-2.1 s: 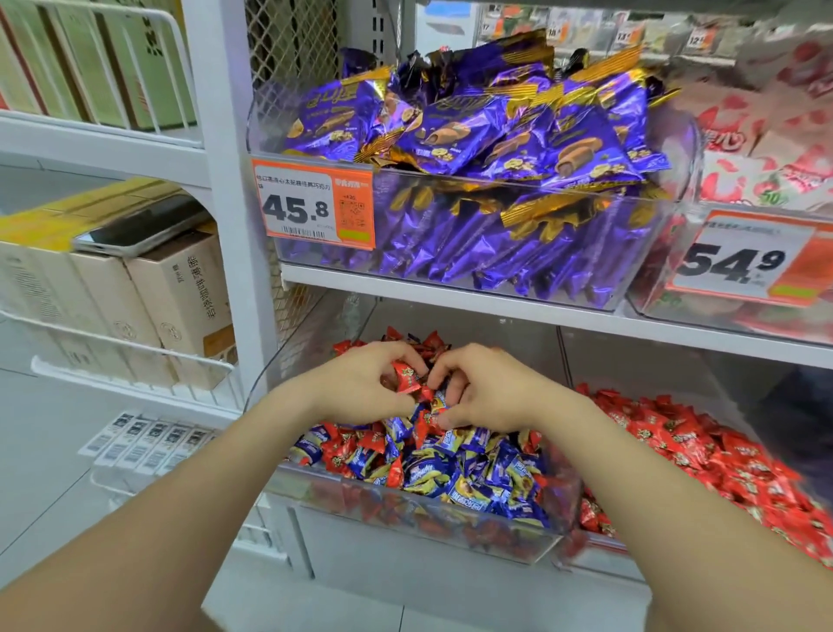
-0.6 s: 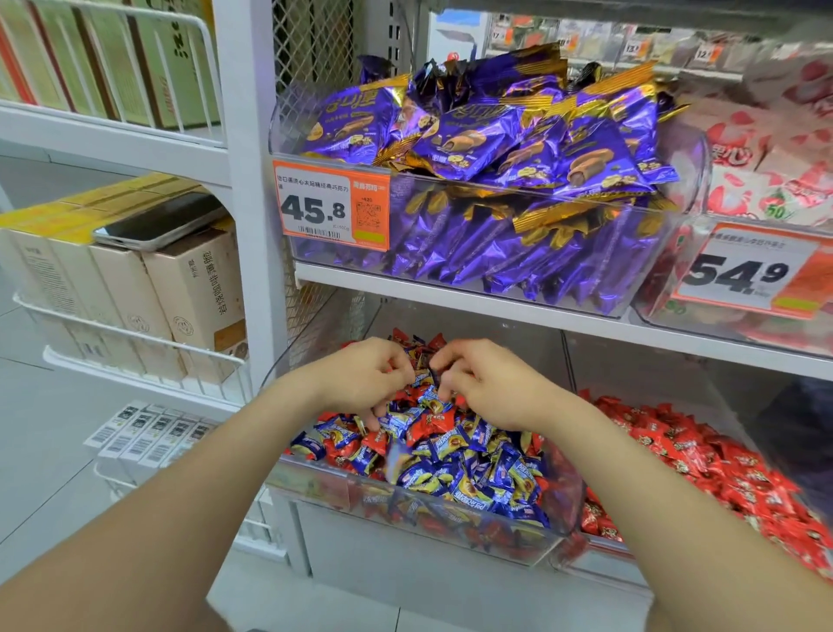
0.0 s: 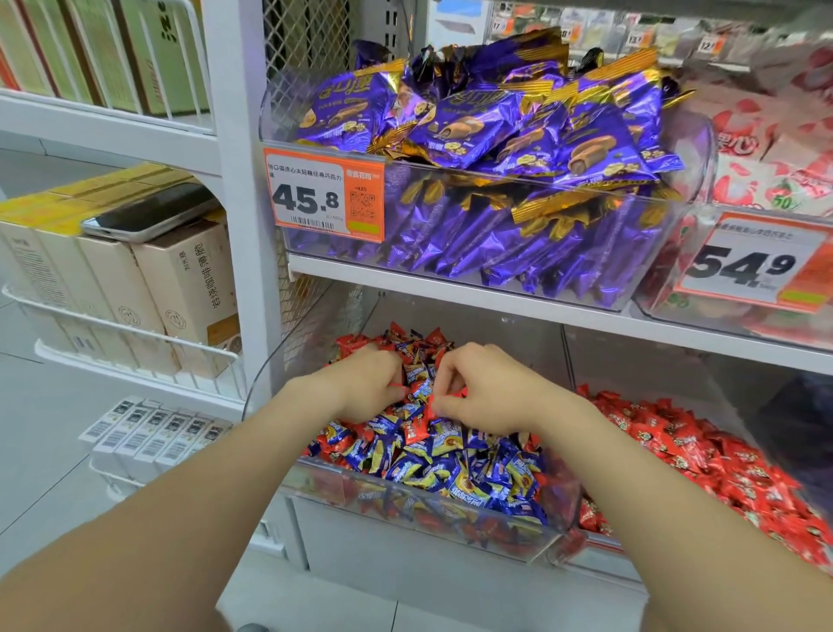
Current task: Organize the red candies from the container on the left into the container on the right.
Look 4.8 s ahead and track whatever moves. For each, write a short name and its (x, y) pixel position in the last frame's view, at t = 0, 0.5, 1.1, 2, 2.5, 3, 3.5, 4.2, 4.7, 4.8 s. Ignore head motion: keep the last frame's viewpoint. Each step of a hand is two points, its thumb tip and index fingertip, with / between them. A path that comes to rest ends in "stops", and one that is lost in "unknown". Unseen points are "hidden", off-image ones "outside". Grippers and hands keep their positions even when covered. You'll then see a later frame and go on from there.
handful of red candies: (396, 390) (385, 407) (370, 430) (407, 399) (377, 381) (396, 362) (396, 363) (603, 409) (694, 436) (687, 425)
handful of red candies: (454, 391) (432, 390) (424, 398) (470, 386) (477, 387) (447, 385) (484, 364) hidden hidden hidden
left hand: (403, 388)/(388, 387) (360, 379)/(379, 393) (377, 444)/(350, 432) (442, 394)/(451, 390) (406, 338)/(386, 372) (393, 372)/(406, 342) (394, 369)/(383, 361) (627, 419)/(613, 405) (706, 447)/(690, 421) (714, 452)/(688, 409)
right hand: (436, 403)/(440, 405) (395, 400)/(424, 408) (419, 411)/(430, 404) (458, 374)/(456, 374) (444, 391)/(455, 407) (415, 391)/(456, 394) (462, 365)/(464, 387) (632, 437)/(617, 427) (690, 493)/(677, 418) (706, 483)/(690, 412)

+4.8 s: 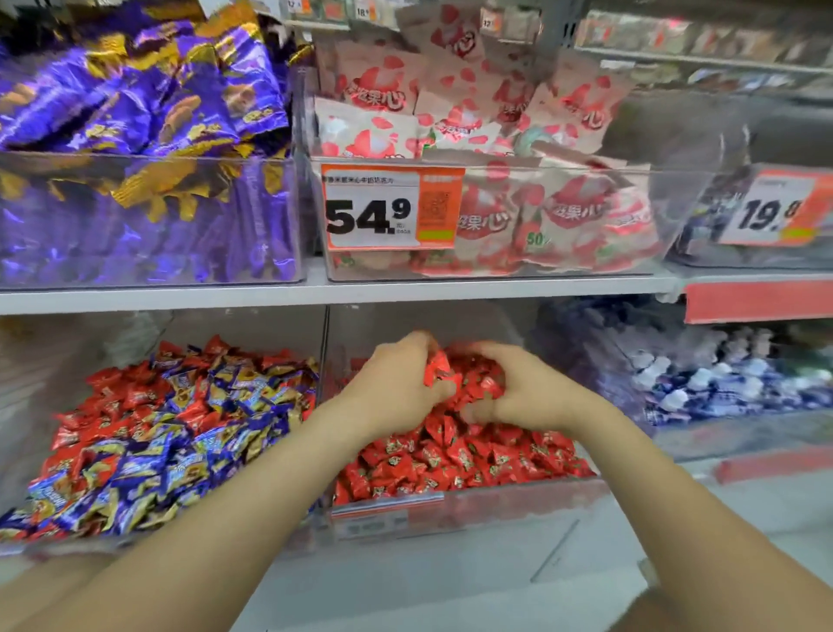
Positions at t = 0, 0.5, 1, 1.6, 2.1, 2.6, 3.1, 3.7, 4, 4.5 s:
handful of red candies: hidden hidden hidden hidden (187, 394) (179, 395) (117, 397) (164, 431) (156, 436) (142, 444)
handful of red candies: hidden hidden hidden hidden hidden (250, 376) (235, 380) (216, 385) (230, 373) (221, 376)
left hand: (456, 388)/(440, 355) (371, 372)/(375, 366) (92, 409)/(91, 400) (160, 353)/(177, 365) (164, 433)/(221, 352) (196, 398)/(215, 376) (123, 385)/(151, 373) (165, 438)/(170, 427) (151, 410)/(137, 415) (167, 460)/(162, 438)
right hand: (464, 416)/(454, 355) (418, 376)/(380, 369) (196, 399)/(193, 391) (203, 361)/(196, 335) (249, 382)/(197, 361) (233, 401)/(227, 375) (224, 350)/(215, 360) (210, 376)/(205, 380) (193, 375)/(217, 396) (185, 457)/(232, 420)

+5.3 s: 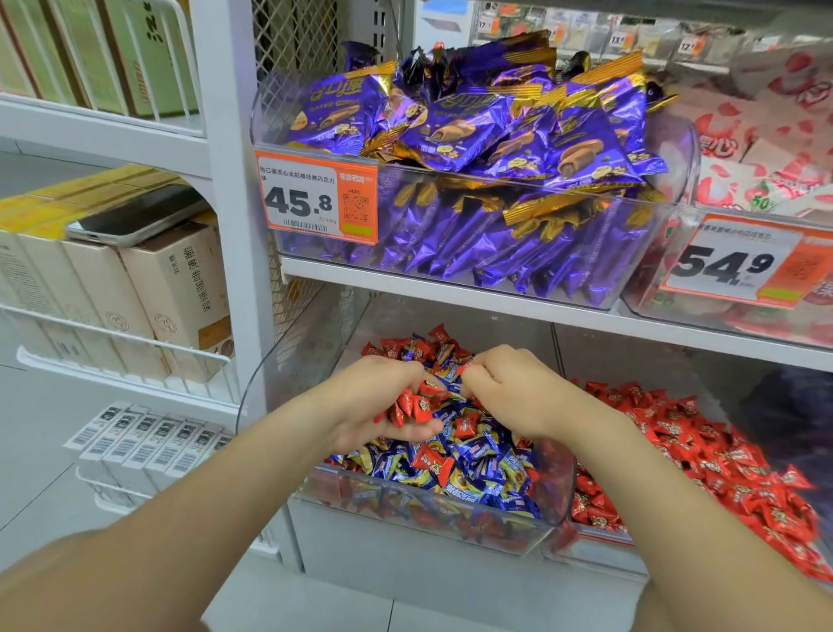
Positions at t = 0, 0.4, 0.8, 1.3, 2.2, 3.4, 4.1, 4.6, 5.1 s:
handful of red candies: (411, 405) (401, 396) (427, 395) (419, 391) (514, 404) hidden hidden hidden hidden
handful of red candies: (465, 373) (488, 365) (484, 395) (473, 401) (638, 408) hidden hidden hidden hidden
left hand: (416, 392)/(440, 399) (435, 361)/(429, 389) (443, 406)/(441, 376) (440, 394)/(401, 408) (528, 410)/(512, 419) (658, 423)/(653, 422) (383, 353)/(382, 358) (432, 327)/(438, 348) (422, 390)/(453, 363)
right hand: (470, 367)/(492, 399) (462, 358)/(483, 394) (432, 419)/(484, 410) (460, 425)/(495, 414) (602, 413)/(595, 427) (697, 420)/(677, 418) (443, 355)/(440, 345) (427, 350)/(412, 344) (473, 395)/(436, 356)

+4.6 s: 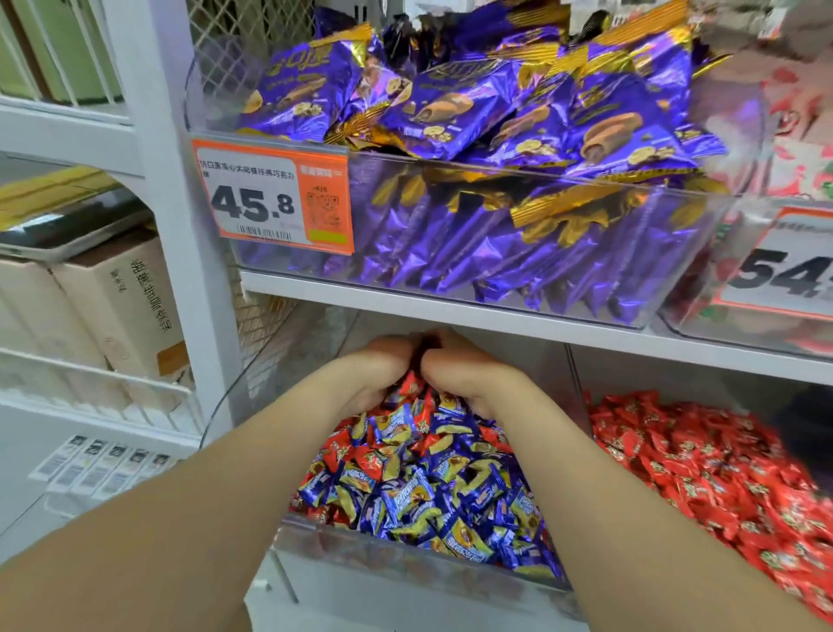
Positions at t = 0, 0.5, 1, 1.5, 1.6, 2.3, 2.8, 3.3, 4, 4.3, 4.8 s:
handful of red candies: hidden (422, 397) (463, 428) (445, 390) (434, 386) (424, 424) (417, 447) (419, 403) (436, 433) (443, 445) (423, 436)
handful of red candies: hidden hidden (504, 413) (487, 424) (484, 426) (464, 439) (480, 410) (499, 408) (530, 404) (518, 494) (496, 457)
left hand: (429, 339)/(435, 363) (416, 419)/(452, 386) (451, 435)/(470, 420) (444, 385)/(457, 396) (429, 389)/(448, 398) (404, 383)/(427, 400) (431, 479)/(442, 439) (428, 408)/(416, 418) (440, 405)/(459, 405) (436, 455)/(447, 433) (429, 389)/(427, 412)
right hand: (423, 367)/(407, 358) (477, 426)/(433, 378) (502, 424)/(499, 406) (545, 417)/(499, 428) (525, 410)/(484, 405) (455, 441)/(464, 432) (472, 402)/(463, 393) (465, 374)/(523, 428) (514, 405)/(474, 414) (481, 555)/(478, 501) (507, 412)/(535, 445)

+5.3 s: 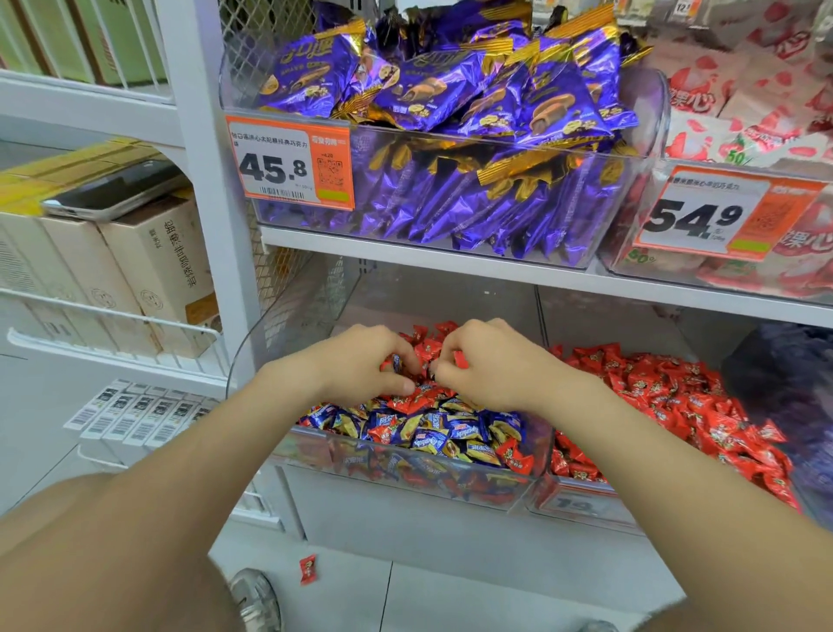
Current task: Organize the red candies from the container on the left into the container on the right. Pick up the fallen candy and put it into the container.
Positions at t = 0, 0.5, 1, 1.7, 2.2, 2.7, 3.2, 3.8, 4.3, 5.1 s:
handful of red candies: (394, 364) (407, 377) (390, 336) (459, 336) (671, 375) hidden hidden hidden hidden hidden
handful of red candies: (457, 358) (452, 340) (436, 371) (546, 340) (702, 396) hidden hidden hidden hidden hidden
left hand: (417, 386)/(418, 374) (428, 409)/(409, 389) (404, 342)/(400, 340) (478, 336)/(464, 350) (706, 383)/(687, 375) (626, 403)/(659, 407) (373, 599)/(362, 621) (309, 584)/(314, 564) outside (420, 595)/(415, 610)
right hand: (433, 363)/(448, 377) (437, 341)/(473, 368) (412, 393)/(427, 383) (516, 335)/(503, 357) (682, 423)/(672, 365) (648, 448)/(695, 474) (420, 631)/(423, 593) outside outside (427, 611)/(400, 602)

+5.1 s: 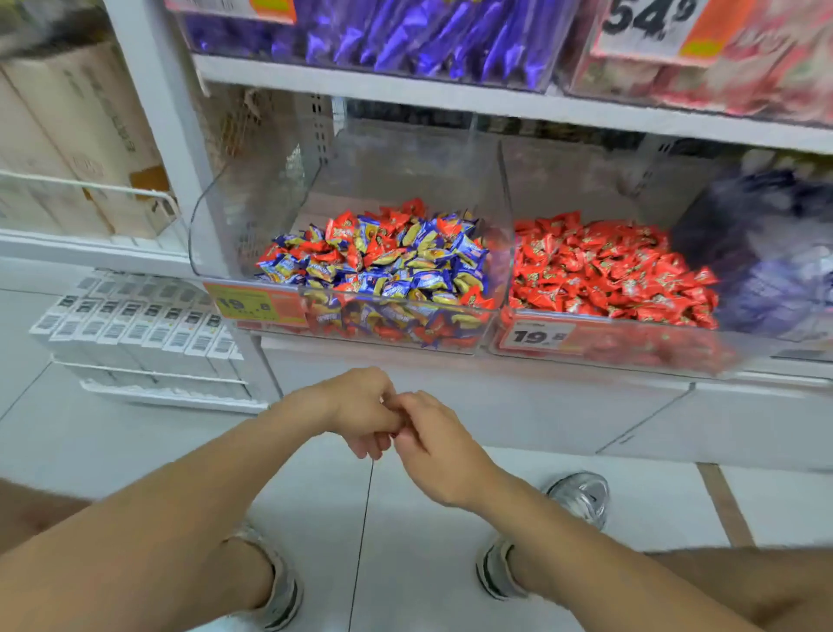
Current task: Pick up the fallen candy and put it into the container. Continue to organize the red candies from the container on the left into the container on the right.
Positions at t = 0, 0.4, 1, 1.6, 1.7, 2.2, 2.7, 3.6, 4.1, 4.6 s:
handful of red candies: hidden hidden hidden hidden hidden (343, 228) (341, 196) (399, 199) (487, 196) (597, 241)
handful of red candies: hidden hidden hidden (416, 201) (410, 206) (385, 226) (399, 187) (430, 170) (573, 219) hidden
left hand: (399, 424)/(396, 436) (518, 242)/(534, 255) (398, 245)/(426, 238) (386, 239)/(379, 220) (375, 246)/(368, 226) (354, 243)/(355, 223) (331, 193)/(347, 196) (400, 207)/(415, 195) (502, 210)/(543, 175) (601, 265)/(622, 192)
right hand: (406, 433)/(382, 429) (596, 249)/(575, 246) (472, 291)/(465, 271) (416, 208)/(406, 216) (407, 189)/(420, 208) (363, 248)/(372, 214) (380, 189)/(387, 196) (407, 175)/(404, 180) (560, 216)/(559, 210) (620, 245)/(604, 216)

